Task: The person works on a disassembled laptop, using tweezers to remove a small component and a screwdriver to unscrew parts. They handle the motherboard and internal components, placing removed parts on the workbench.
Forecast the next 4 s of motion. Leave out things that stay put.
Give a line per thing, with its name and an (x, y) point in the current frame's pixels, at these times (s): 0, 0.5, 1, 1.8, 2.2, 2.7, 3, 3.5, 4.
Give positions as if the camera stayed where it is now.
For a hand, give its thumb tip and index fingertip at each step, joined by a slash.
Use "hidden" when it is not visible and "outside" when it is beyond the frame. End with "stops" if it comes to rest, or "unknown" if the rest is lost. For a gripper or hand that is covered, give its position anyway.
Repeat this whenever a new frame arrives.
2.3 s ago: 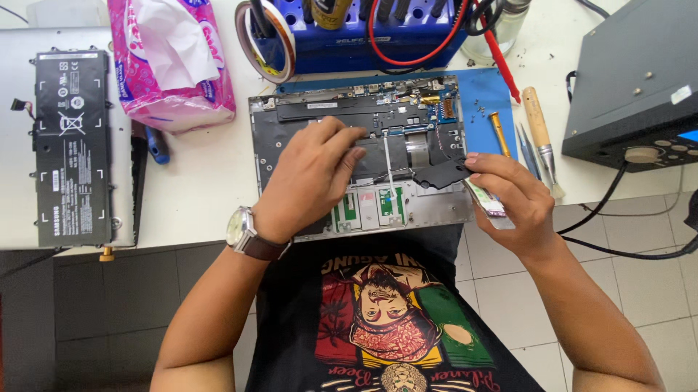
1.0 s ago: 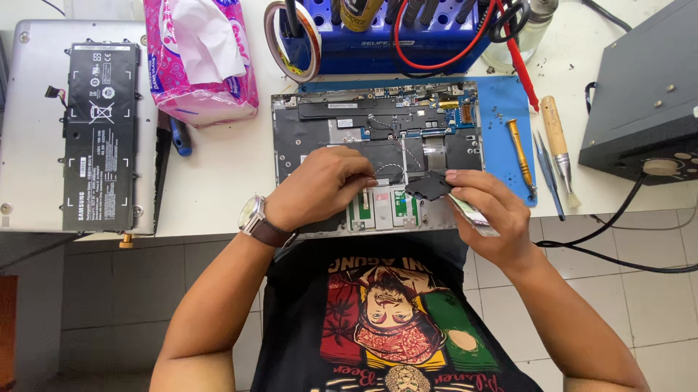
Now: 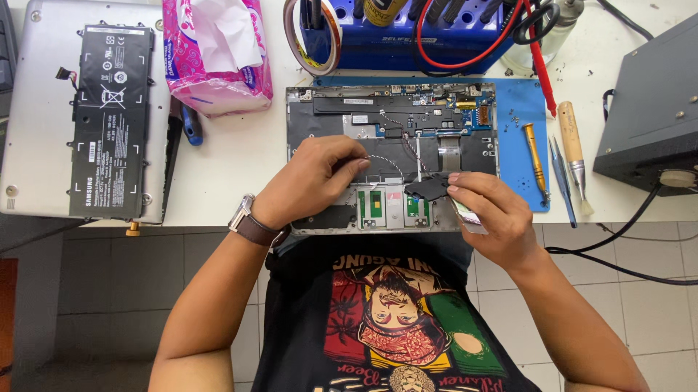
flat metal pry tool with white label: (469, 216) (446, 223) (448, 224) (448, 227) (447, 228) (477, 232) (423, 255) (369, 260) (362, 271)
left hand: (365, 160)/(368, 166) (353, 184)/(351, 180) (351, 185)/(347, 188) (327, 198)/(328, 205) (352, 185)/(361, 169) (321, 232)/(319, 206) (323, 235)/(320, 205) (322, 239)/(315, 207) (323, 236)/(315, 202)
right hand: (450, 201)/(446, 189) (442, 202)/(435, 195) (445, 198)/(435, 194) (442, 198)/(437, 196) (445, 204)/(438, 195) (484, 205)/(462, 204) (402, 238)/(393, 235) (357, 249)/(354, 249) (345, 258)/(340, 257)

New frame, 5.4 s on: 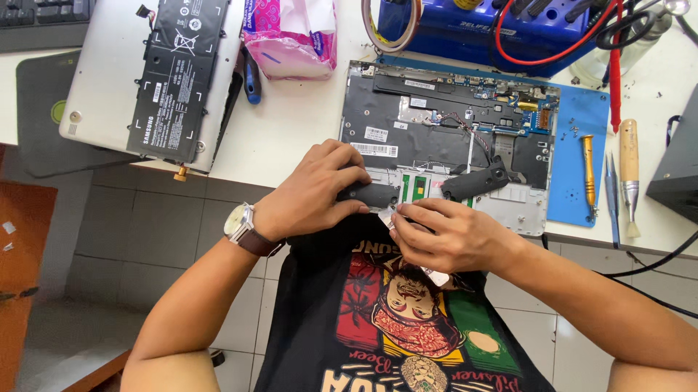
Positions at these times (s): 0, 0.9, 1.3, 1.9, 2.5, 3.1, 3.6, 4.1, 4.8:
flat metal pry tool with white label: (416, 250) (417, 242) (417, 243) (520, 151) (506, 174) stops
gold precision screwdriver: (589, 173) (589, 173) (589, 173) (589, 173) (599, 155) (593, 138) (379, 151) (355, 139) hidden
left hand: (369, 207)/(364, 185) (355, 208)/(353, 164) (350, 204)/(338, 164) (400, 200)/(401, 171) (476, 212)/(485, 173) (462, 220)/(469, 186) (323, 186)/(335, 164) (328, 186)/(335, 171) (330, 187)/(334, 174)
right hand: (402, 223)/(399, 235) (403, 226)/(396, 224) (402, 225)/(397, 225) (516, 177)/(527, 137) (574, 171)/(589, 159) (583, 167)/(583, 167) (363, 163)/(361, 151) (353, 156)/(355, 90) (329, 164)/(317, 134)

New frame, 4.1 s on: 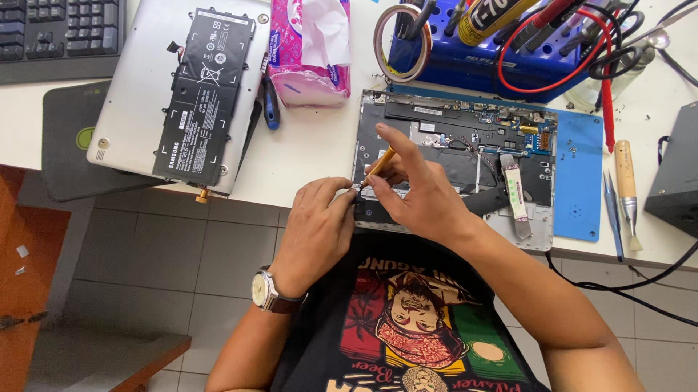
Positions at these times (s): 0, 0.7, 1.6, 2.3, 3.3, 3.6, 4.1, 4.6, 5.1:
gold precision screwdriver: (378, 166) hidden hidden hidden hidden hidden (372, 180) (372, 175) (368, 182)
left hand: (350, 209)/(356, 194) (350, 209)/(354, 197) (350, 206)/(350, 192) (353, 198)/(367, 189) (353, 186)/(359, 187) (349, 197)/(366, 188) (355, 193)/(358, 192) (351, 193)/(356, 186) (357, 190)/(355, 189)
right hand: (374, 180)/(379, 121) (353, 188)/(344, 161) (348, 191)/(329, 179) (350, 188)/(335, 179) (361, 186)/(336, 163) (358, 184)/(335, 169) (355, 192)/(336, 175) (347, 191)/(340, 168) (360, 186)/(335, 180)

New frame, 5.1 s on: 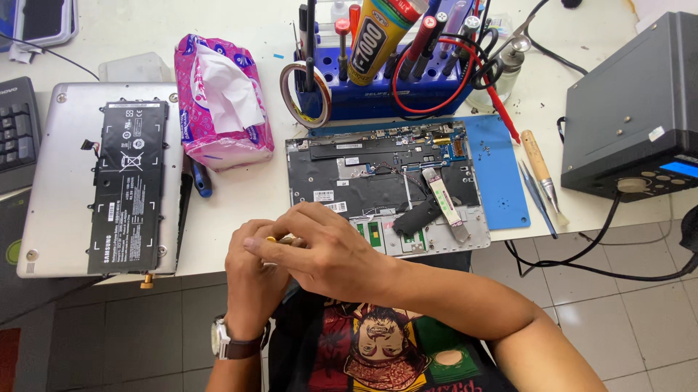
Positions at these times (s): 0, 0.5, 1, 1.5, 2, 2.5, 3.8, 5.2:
gold precision screwdriver: (274, 240) (276, 240) (278, 234) (281, 231) (289, 225) (296, 219) (512, 156) (516, 165)
left hand: (290, 237)/(289, 236) (290, 245)/(294, 230) (294, 247)/(296, 229) (307, 257)/(298, 223) (308, 263)/(291, 217) (310, 270)/(293, 220) (423, 183)/(420, 183) (461, 213)/(469, 185)
right hand: (281, 239)/(248, 243) (281, 245)/(247, 243) (281, 241)/(248, 238) (278, 240)/(252, 237) (278, 238)/(257, 218) (291, 230)/(272, 195) (506, 152)/(571, 118) (501, 168)/(522, 141)

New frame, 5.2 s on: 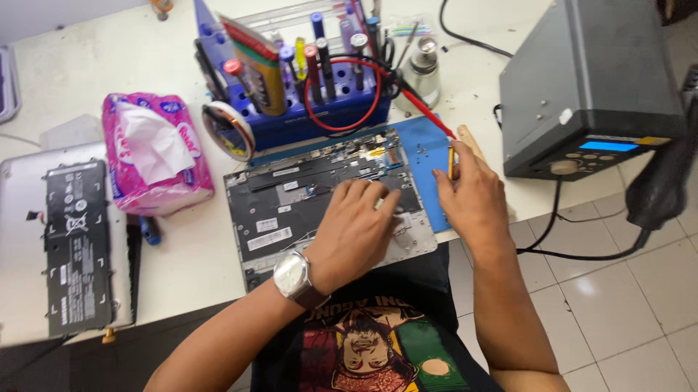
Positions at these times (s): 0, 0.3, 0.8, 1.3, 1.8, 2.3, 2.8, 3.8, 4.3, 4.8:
black laptop speaker module: (362, 233) (362, 233) (362, 233) (362, 233) (362, 233) (359, 239) (340, 247) (353, 249) (336, 245) (329, 227)
black laptop speaker module: (260, 279) (260, 279) (260, 279) (260, 279) (260, 279) (260, 279) (260, 279) (279, 278) (272, 283) (254, 242)
flat metal pry tool with white label: (385, 212) (385, 212) (385, 212) (385, 212) (385, 212) (371, 207) (375, 199) (366, 194) stops
gold precision screwdriver: (452, 164) (445, 168) (451, 173) (452, 180) stops
left hand: (397, 224)/(400, 196) (381, 259)/(379, 231) (340, 251)/(339, 228) (318, 205)/(310, 196) (308, 217)/(308, 216) (300, 217)/(303, 214) (290, 212)/(297, 213) (277, 297)/(269, 268) (263, 298)/(258, 276) (258, 260)/(244, 245)
right hand: (435, 171)/(451, 141) (436, 174)/(445, 152) (433, 177)/(448, 149) (427, 172)/(448, 147) (368, 223)/(384, 201) (364, 220)/(376, 190) (371, 211)/(380, 182) (326, 220)/(329, 218) (323, 215)/(329, 218) (332, 198)/(335, 198)

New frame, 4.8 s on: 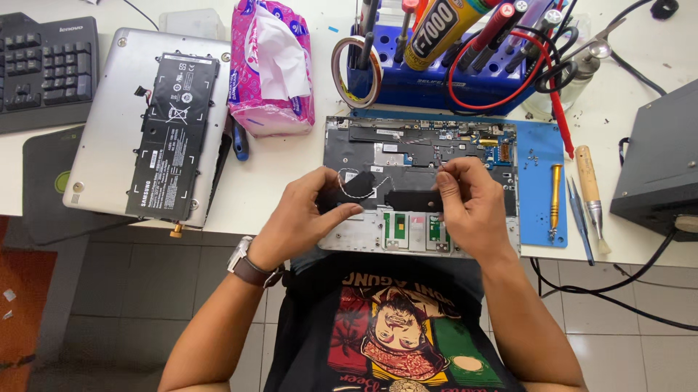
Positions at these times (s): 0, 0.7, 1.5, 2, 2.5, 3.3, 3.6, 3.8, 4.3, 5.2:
black laptop speaker module: (417, 200) (382, 175) (298, 174) (281, 185) stops
black laptop speaker module: (349, 189) (375, 161) (294, 174) (279, 183) stops
flat metal pry tool with white label: (474, 181) (474, 181) (474, 181) (474, 181) (477, 179) (483, 177) (478, 193) (489, 200) (539, 196) (539, 200)
left hand: (355, 207)/(343, 189) (378, 179)/(355, 149) (270, 188)/(263, 184) (250, 183)/(245, 166) (288, 186)/(286, 190) (439, 253)/(441, 208) (439, 250)/(442, 204) (439, 251)/(443, 205) (494, 266)/(501, 221) (519, 270)/(536, 227)
right hand: (444, 173)/(444, 174) (408, 176)/(415, 169) (308, 170)/(296, 135) (274, 166)/(261, 157) (320, 158)/(307, 134) (471, 212)/(477, 184) (474, 209)/(481, 177) (479, 211)/(489, 181) (527, 208)/(537, 209) (568, 204)/(575, 180)

